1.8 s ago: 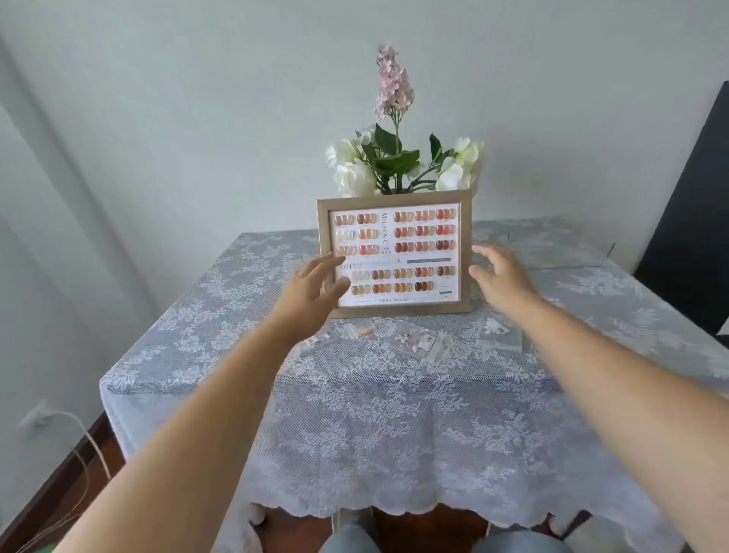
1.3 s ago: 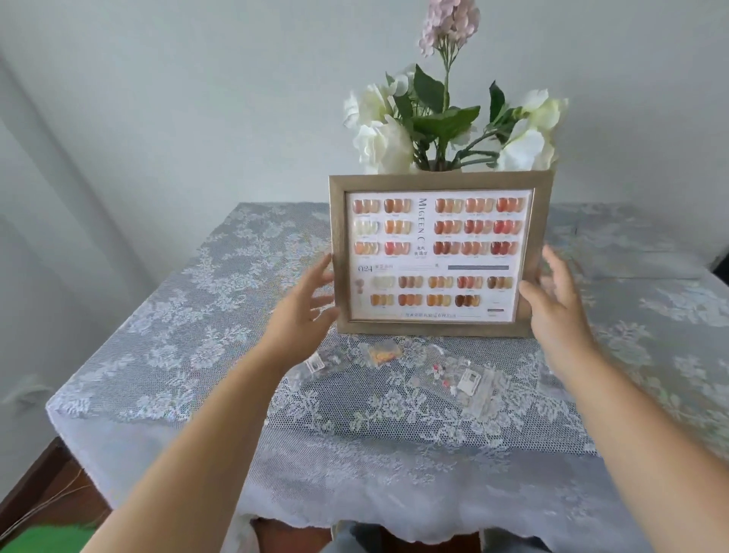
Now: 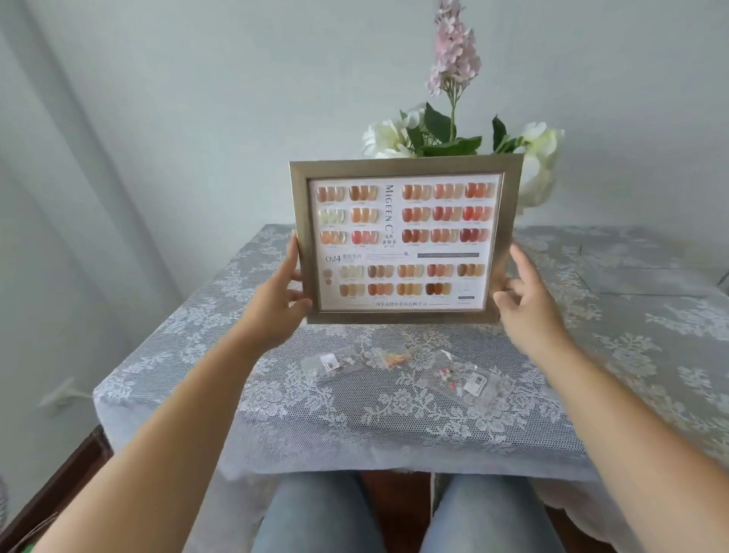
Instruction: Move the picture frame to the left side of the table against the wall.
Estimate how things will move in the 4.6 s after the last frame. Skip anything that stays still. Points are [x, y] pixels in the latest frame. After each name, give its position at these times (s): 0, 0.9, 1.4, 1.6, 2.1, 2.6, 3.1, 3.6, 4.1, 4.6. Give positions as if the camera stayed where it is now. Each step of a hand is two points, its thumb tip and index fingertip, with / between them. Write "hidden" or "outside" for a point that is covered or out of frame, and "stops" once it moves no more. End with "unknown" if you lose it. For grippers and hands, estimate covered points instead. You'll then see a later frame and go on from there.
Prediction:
gold picture frame with nail color chart: [403, 242] [278, 222] [298, 201] [300, 196] [313, 190] [312, 193] [313, 197] [319, 201] stops
left hand: [305, 301]/[293, 230] [208, 269]/[198, 217] [248, 235]/[239, 202] [254, 228]/[244, 196] [268, 220]/[258, 187] [269, 218]/[259, 190] [274, 220]/[262, 195] [279, 224]/[262, 195] [279, 236]/[268, 202] [288, 241]/[259, 207]
right hand: [495, 288]/[510, 237] [348, 251]/[350, 213] [353, 229]/[355, 195] [355, 224]/[357, 191] [362, 215]/[363, 178] [360, 219]/[362, 185] [362, 223]/[365, 188] [373, 230]/[376, 196] [379, 234]/[379, 195] [377, 235]/[380, 200]

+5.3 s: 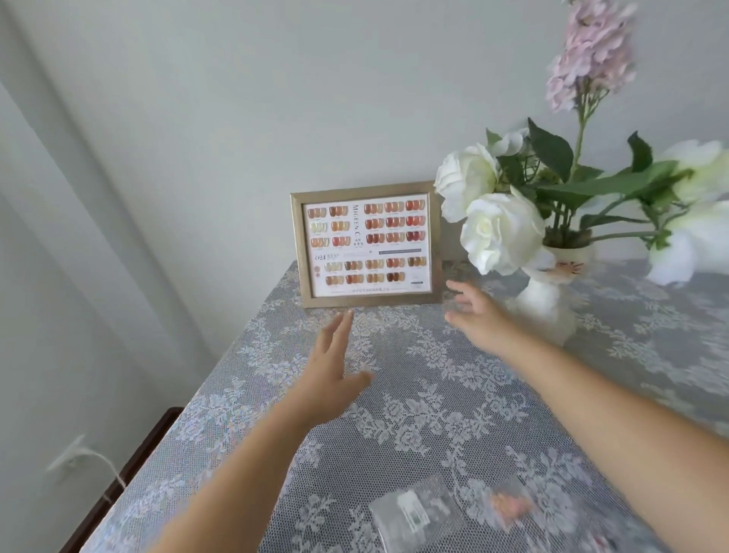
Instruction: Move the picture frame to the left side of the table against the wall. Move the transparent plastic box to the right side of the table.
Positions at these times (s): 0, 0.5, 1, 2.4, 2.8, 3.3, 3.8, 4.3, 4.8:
small clear bag of pale beads: [416, 513] [416, 513] [416, 513] outside outside outside hidden hidden hidden
small clear bag of orange pieces: [509, 504] [509, 504] [509, 504] [509, 504] [509, 504] [509, 504] [509, 504] [509, 504] [563, 509]
small clear bag of red and white charms: [609, 538] [609, 538] [609, 538] outside outside outside hidden hidden hidden
left hand: [375, 372]/[352, 307] [433, 517]/[418, 421] outside/[452, 453] outside outside outside [608, 426]/[611, 414] [558, 532]/[550, 469] [600, 546]/[589, 525]
right hand: [444, 314]/[446, 280] [533, 436]/[512, 412] outside/[600, 507] outside outside outside outside outside outside

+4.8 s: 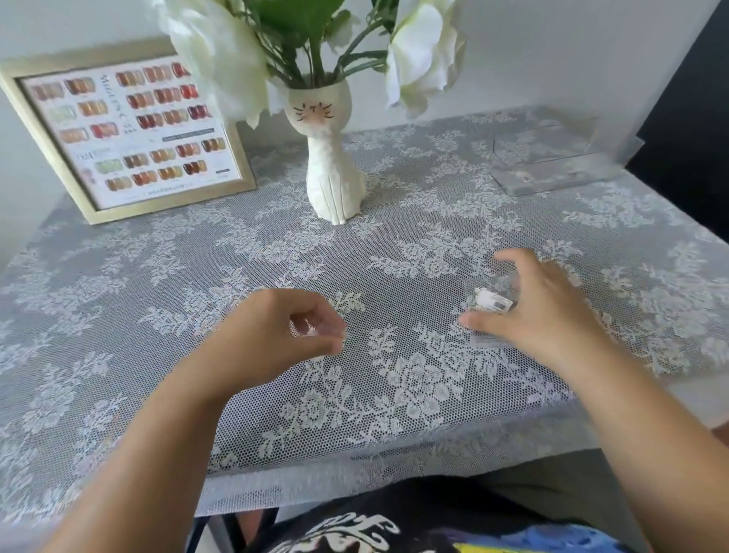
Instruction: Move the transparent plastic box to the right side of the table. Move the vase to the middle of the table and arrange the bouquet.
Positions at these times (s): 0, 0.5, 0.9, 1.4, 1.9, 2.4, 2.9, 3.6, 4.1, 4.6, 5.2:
white cat-shaped vase: [329, 154] [329, 154] [329, 154] [329, 154] [329, 154] [329, 154] [329, 154] [329, 154] [329, 156] [328, 153] [321, 108]
small clear bag of orange pieces: [325, 331] [431, 299] [528, 190] [535, 143] [534, 163] [534, 174] hidden hidden hidden hidden hidden
small clear bag of white charms: [492, 308] [525, 274] [599, 136] [585, 143] [568, 168] [568, 168] hidden hidden hidden hidden hidden
large white rose: [219, 66] [219, 66] [219, 66] [219, 66] [219, 66] [219, 66] [219, 66] [219, 66] [226, 71] [235, 73] [230, 27]
white rose: [424, 55] [424, 55] [424, 55] [424, 55] [424, 55] [424, 55] [424, 55] [424, 55] [420, 62] [424, 69] [402, 13]
left hand: [342, 346]/[338, 334] [435, 306]/[436, 304] [518, 187]/[522, 187] [527, 133]/[529, 134] [524, 148]/[532, 147] [512, 131]/[525, 132] [386, 213]/[398, 208] [328, 197]/[302, 158] [333, 152]/[304, 129] [336, 142]/[311, 127] [323, 100]/[301, 82]
right hand: [459, 321]/[493, 256] [537, 252]/[557, 211] [620, 108]/[606, 99] [584, 118]/[569, 130] [584, 130]/[561, 138] [598, 113]/[573, 111] [491, 124]/[475, 131] [350, 217]/[350, 153] [327, 216]/[339, 153] [329, 211]/[336, 155] [322, 167]/[331, 120]

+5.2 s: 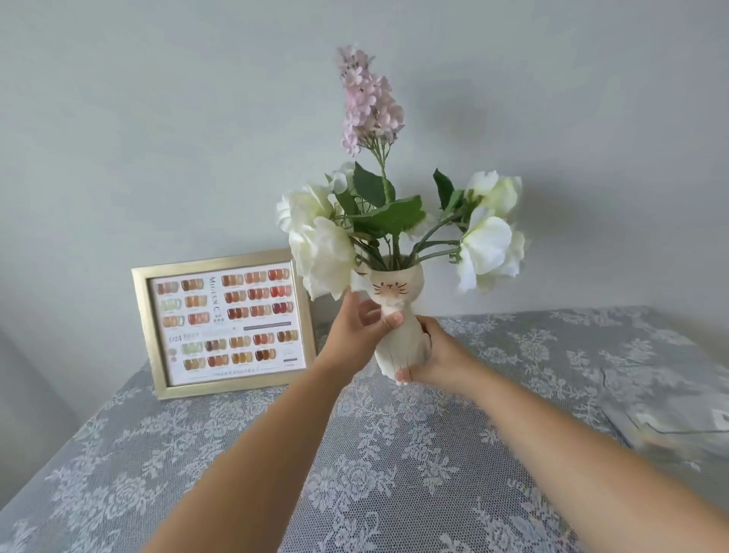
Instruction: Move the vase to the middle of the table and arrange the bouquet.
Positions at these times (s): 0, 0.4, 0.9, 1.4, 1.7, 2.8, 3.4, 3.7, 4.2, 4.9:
pink lilac flower stem: [369, 105] [373, 119] [373, 124] [374, 115] [374, 115] [374, 115] [374, 115] [374, 115] [374, 115] [365, 120]
large white rose: [323, 257] [334, 256] [342, 264] [343, 262] [352, 247] [379, 237] [388, 261] stops
white rose: [303, 210] [316, 210] [316, 219] [313, 220] [313, 220] [313, 220] [313, 220] [322, 220] [347, 216] [350, 232]
white rose: [490, 250] [483, 253] [485, 256] [483, 254] [465, 236] [435, 235] [464, 260] stops
greenish white rose: [496, 195] [497, 202] [498, 206] [501, 204] [501, 204] [501, 204] [501, 204] [486, 196] [430, 189] [439, 192]
left hand: [401, 316]/[381, 293] [401, 309]/[383, 288] [409, 307]/[392, 294] [363, 303]/[336, 270] [369, 269]/[326, 232] [398, 256]/[387, 225] [304, 221]/[276, 208] [342, 225]/[306, 196] [361, 223]/[350, 210] [364, 236]/[358, 224]
right hand: [391, 378]/[406, 321] [395, 360]/[408, 311] [399, 363]/[408, 314] [462, 294]/[488, 260] [455, 249]/[479, 211] [418, 242]/[426, 214] [499, 207]/[524, 202] [465, 207]/[488, 188] [429, 205]/[437, 196] [383, 171]/[401, 145]

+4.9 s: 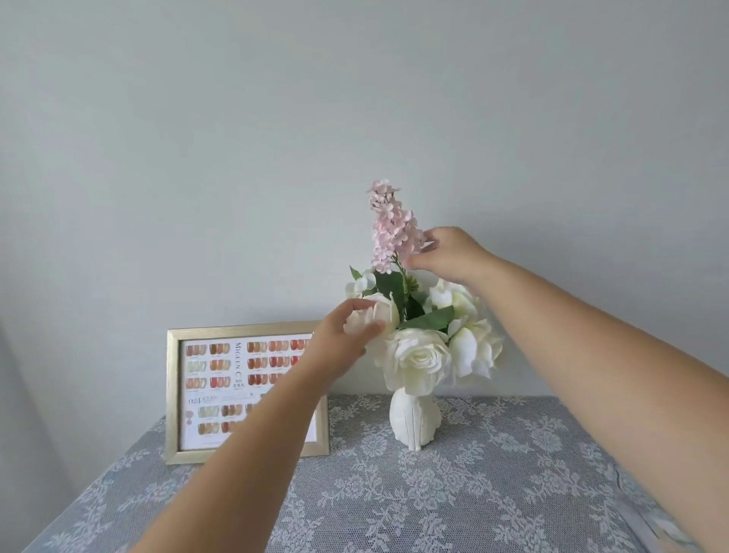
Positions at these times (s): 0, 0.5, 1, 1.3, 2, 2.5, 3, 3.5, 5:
pink lilac flower stem: [394, 229] [414, 189] [412, 190] [413, 208] [409, 227] [403, 247] [408, 257] [412, 254] [428, 249]
small white blossom sprig: [361, 285] [361, 285] [361, 285] [361, 285] [361, 285] [361, 285] [361, 285] [380, 274] [377, 274]
left hand: [384, 319]/[379, 307] [381, 325]/[376, 312] [377, 318]/[369, 306] [374, 315]/[364, 303] [387, 315]/[374, 299] [386, 321]/[367, 301] [352, 288]/[341, 276] [378, 275]/[388, 273] [386, 293]/[370, 291]
right hand: [404, 263]/[419, 240] [413, 238]/[409, 225] [414, 236]/[408, 225] [414, 254]/[409, 246] [422, 268]/[413, 260] [422, 284]/[420, 283] [415, 297]/[420, 287] [412, 294]/[412, 262] [422, 292]/[425, 269]

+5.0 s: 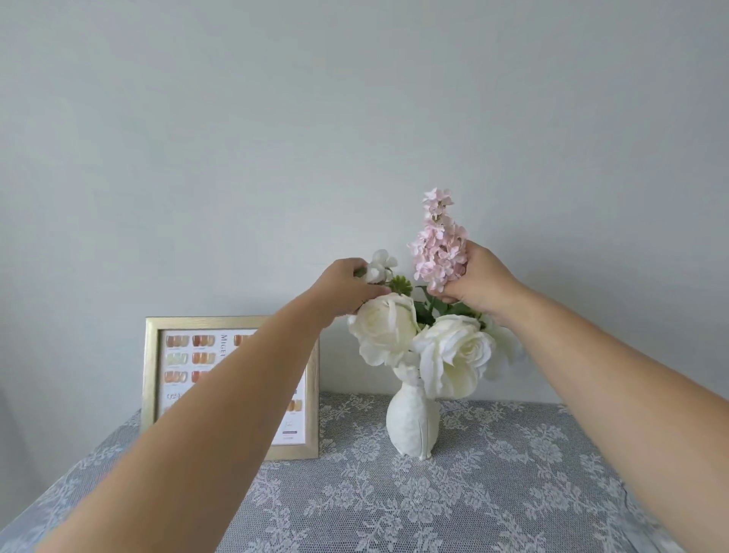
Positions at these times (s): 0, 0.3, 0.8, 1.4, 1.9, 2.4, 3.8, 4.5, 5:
pink lilac flower stem: [440, 244] [439, 246] [449, 248] [462, 249] [460, 248] [461, 247] [447, 251] stops
large white rose: [452, 356] [452, 356] [452, 356] [452, 356] [452, 356] [452, 356] [418, 340] [414, 360] [407, 340]
white rose: [384, 328] [384, 328] [384, 328] [384, 328] [384, 328] [384, 328] [372, 305] [363, 307] [363, 307]
white rose: [499, 350] [499, 350] [499, 350] [499, 350] [499, 350] [499, 350] [499, 350] [489, 364] [452, 320]
small white blossom sprig: [379, 268] [392, 263] [394, 264] [408, 280] [414, 271] [408, 275] [387, 275] stops
left hand: [388, 289]/[371, 286] [397, 283]/[385, 274] [399, 266]/[396, 233] [415, 297]/[392, 284] [406, 283]/[404, 286] [416, 292]/[393, 290] [374, 311]/[389, 285] [404, 374]/[392, 323] [382, 343]/[376, 320]
right hand: [428, 290]/[432, 265] [428, 294]/[434, 266] [430, 293]/[435, 267] [433, 293]/[438, 270] [430, 295]/[432, 267] [431, 298]/[434, 272] [411, 324]/[410, 303] [481, 369]/[498, 333] [437, 335]/[435, 302]

